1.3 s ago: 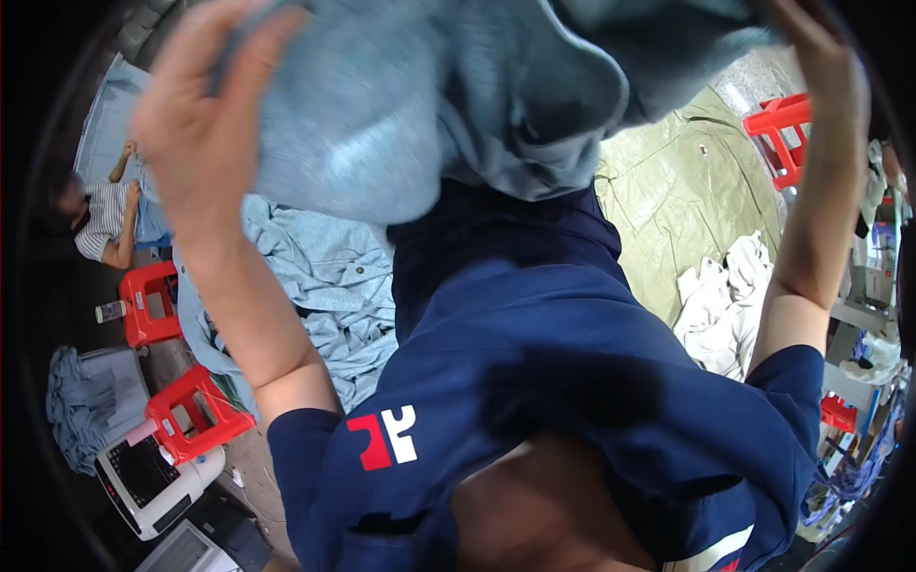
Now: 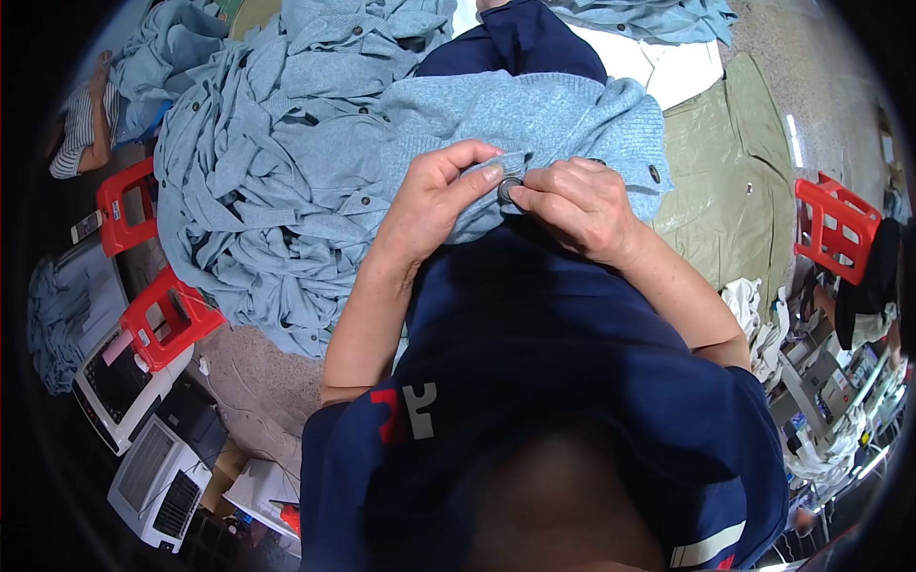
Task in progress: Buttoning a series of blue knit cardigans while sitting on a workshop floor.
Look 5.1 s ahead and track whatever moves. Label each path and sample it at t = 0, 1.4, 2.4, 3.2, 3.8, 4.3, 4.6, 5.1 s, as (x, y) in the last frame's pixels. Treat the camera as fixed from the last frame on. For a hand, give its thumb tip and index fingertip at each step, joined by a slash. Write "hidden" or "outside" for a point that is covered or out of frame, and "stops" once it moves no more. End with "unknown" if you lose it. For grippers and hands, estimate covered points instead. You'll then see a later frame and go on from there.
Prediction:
blue knit cardigan: (530, 132) (511, 140) (514, 119) (543, 123) (525, 147) (528, 109) (573, 125) (587, 122)
left hand: (503, 178)/(509, 168) (417, 205)/(403, 197) (498, 210)/(481, 169) (476, 181)/(466, 176) (392, 216)/(370, 212) (516, 162)/(510, 150) (484, 205)/(484, 182) (474, 198)/(475, 179)
right hand: (530, 202)/(522, 192) (598, 167)/(589, 144) (521, 194)/(515, 184) (514, 170)/(515, 158) (615, 188)/(600, 168) (550, 186)/(551, 171) (511, 198)/(487, 157) (487, 190)/(495, 159)

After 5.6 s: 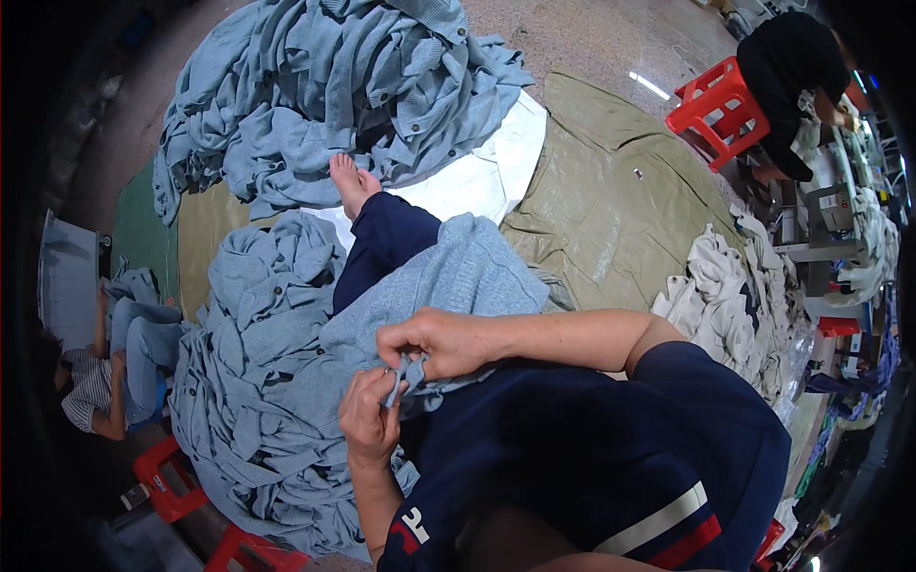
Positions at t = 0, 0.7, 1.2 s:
blue knit cardigan: (451, 290) (431, 300) (507, 101)
left hand: (405, 384)/(390, 377) (432, 373)/(437, 365) (356, 411)/(351, 410)
right hand: (409, 385)/(400, 363) (458, 238)/(426, 234) (351, 196)/(343, 178)

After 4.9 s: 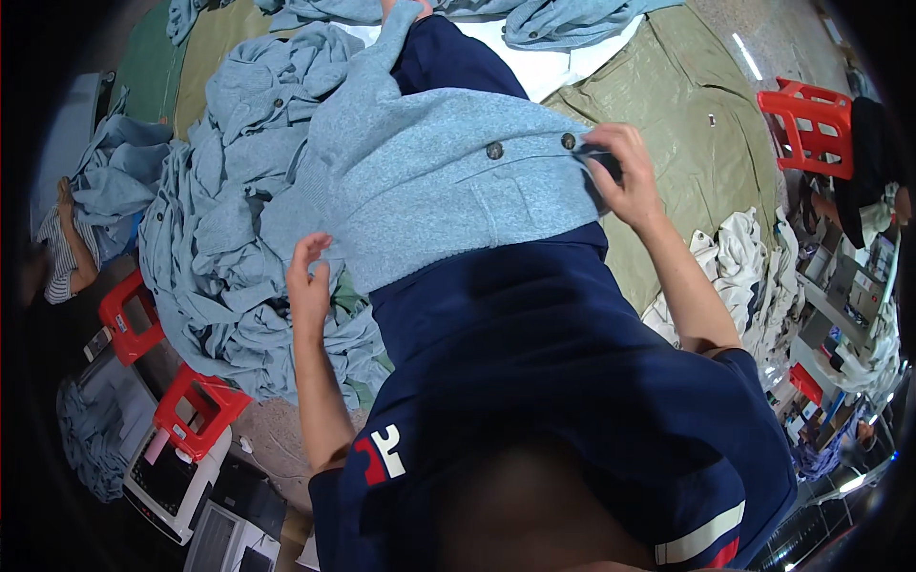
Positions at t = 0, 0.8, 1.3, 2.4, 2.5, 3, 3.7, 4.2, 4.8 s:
blue knit cardigan: (451, 179) (492, 189) (475, 182) (475, 185) (453, 199) (400, 208) (392, 205) (380, 177) (390, 175)
left hand: (328, 263)/(324, 236) (396, 337)/(400, 345) (345, 156)/(333, 142) (348, 267)/(348, 268) (316, 265)/(319, 268) (367, 199)/(363, 200) (347, 192)/(349, 175) (384, 237)/(362, 210) (380, 214)/(362, 211)
right hand: (589, 163)/(585, 142) (769, 141)/(764, 125) (698, 114)/(697, 106) (702, 133)/(699, 125) (707, 119)/(707, 108) (429, 160)/(410, 160) (411, 185)/(370, 180) (397, 211)/(383, 207) (397, 193)/(397, 184)

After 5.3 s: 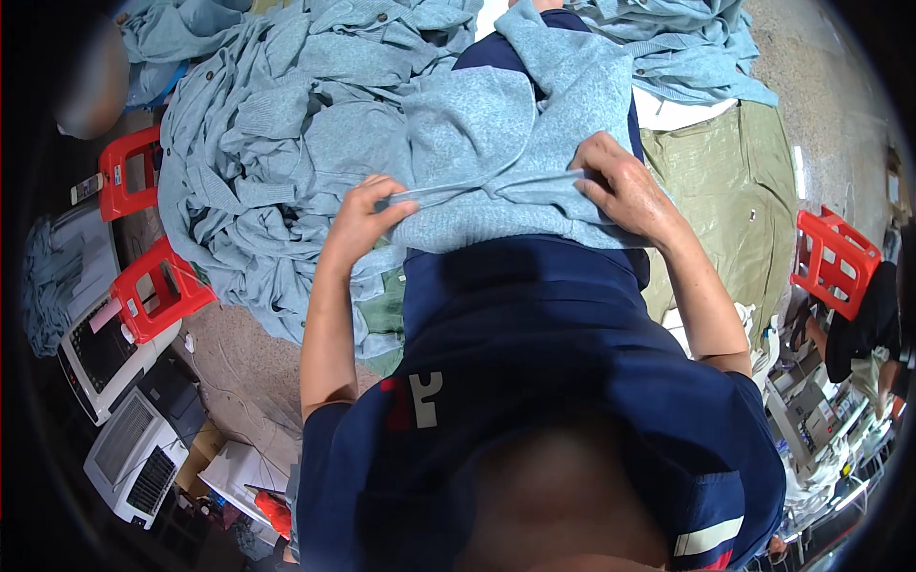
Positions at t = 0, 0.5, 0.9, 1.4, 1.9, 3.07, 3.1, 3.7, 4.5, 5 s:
blue knit cardigan: (515, 154) (515, 151) (519, 122) (513, 124) (516, 125) (527, 128) (527, 127) (517, 118) (516, 124) (500, 148)
left hand: (413, 207)/(403, 202) (390, 222)/(382, 223) (503, 169)/(496, 160) (485, 186)/(462, 165) (493, 171)/(474, 153) (513, 156)/(518, 154) (525, 157)/(529, 155) (511, 222)/(506, 190) (475, 180)/(478, 168) (362, 227)/(359, 216)
right hand: (586, 180)/(584, 170) (603, 159)/(595, 142) (520, 189)/(524, 183) (506, 178)/(510, 164) (516, 175)/(525, 161) (543, 211)/(548, 204) (539, 209)/(543, 200) (516, 198)/(513, 170) (517, 184)/(516, 160) (550, 170)/(547, 157)

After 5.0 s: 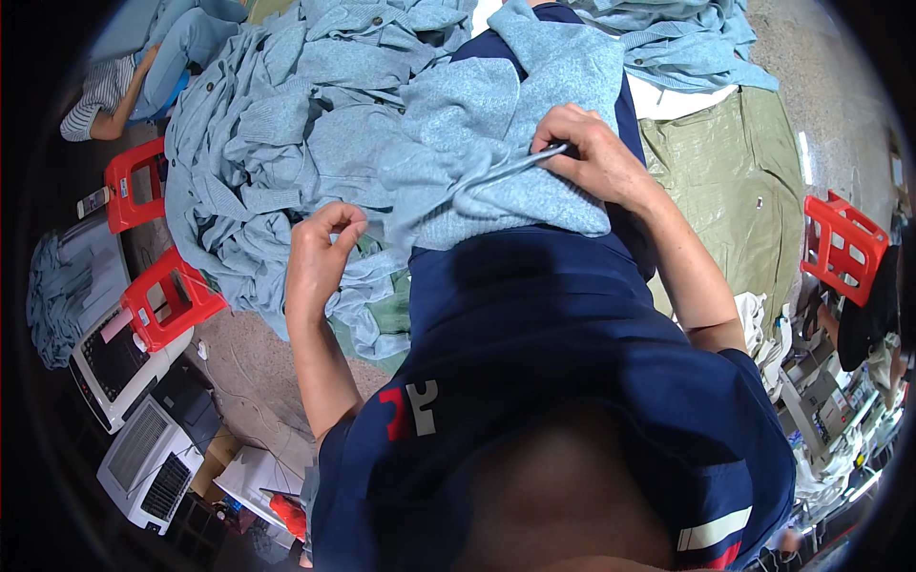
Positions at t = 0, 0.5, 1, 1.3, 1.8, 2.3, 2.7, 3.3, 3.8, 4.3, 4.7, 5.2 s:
blue knit cardigan: (498, 143) (495, 137) (498, 123) (492, 132) (502, 97) (520, 109) (533, 99) outside outside hidden hidden hidden
blue knit cardigan: hidden hidden hidden hidden hidden hidden hidden hidden hidden (293, 117) (331, 98) (403, 61)
left hand: (364, 228)/(361, 217) (405, 223)/(397, 214) (442, 162)/(444, 149) (350, 138)/(367, 132) (467, 160)/(460, 137) (470, 188)/(449, 167) (454, 172)/(462, 164) (335, 198)/(329, 187) (346, 156)/(335, 155) (279, 118)/(278, 134) (654, 154)/(601, 145) (301, 104)/(279, 84)
right hand: (547, 161)/(543, 148) (605, 111)/(598, 97) (525, 195)/(508, 177) (628, 68)/(626, 49) (508, 179)/(506, 169) (478, 185)/(489, 165) (483, 178)/(470, 149) unknown

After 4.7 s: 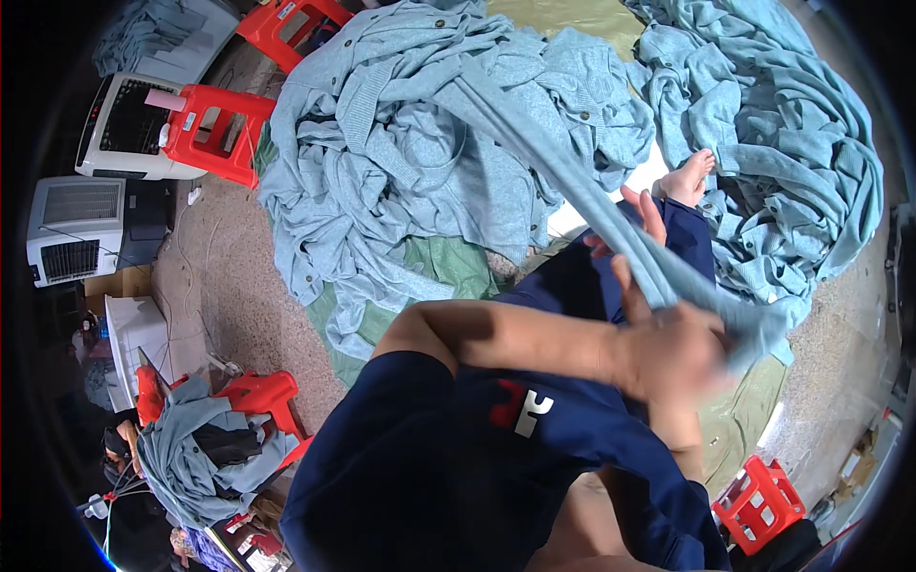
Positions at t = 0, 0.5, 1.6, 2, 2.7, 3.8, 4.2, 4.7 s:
blue knit cardigan: (572, 179) (640, 214) (610, 283) (615, 299) (614, 281) (630, 326) (635, 326) (633, 344)
left hand: (717, 386)/(690, 360) (495, 125)/(501, 95) (657, 452)/(670, 431) (595, 220)/(601, 196) (458, 328)/(476, 321) (694, 267)/(661, 281) (674, 274)/(687, 265) (657, 212)/(664, 208)
right hand: (631, 257)/(637, 204) (796, 535)/(798, 515) (732, 364)/(744, 350) (670, 321)/(675, 298) (709, 388)/(704, 380) (640, 450)/(640, 444) (625, 420)/(637, 410) (616, 462)/(626, 456)

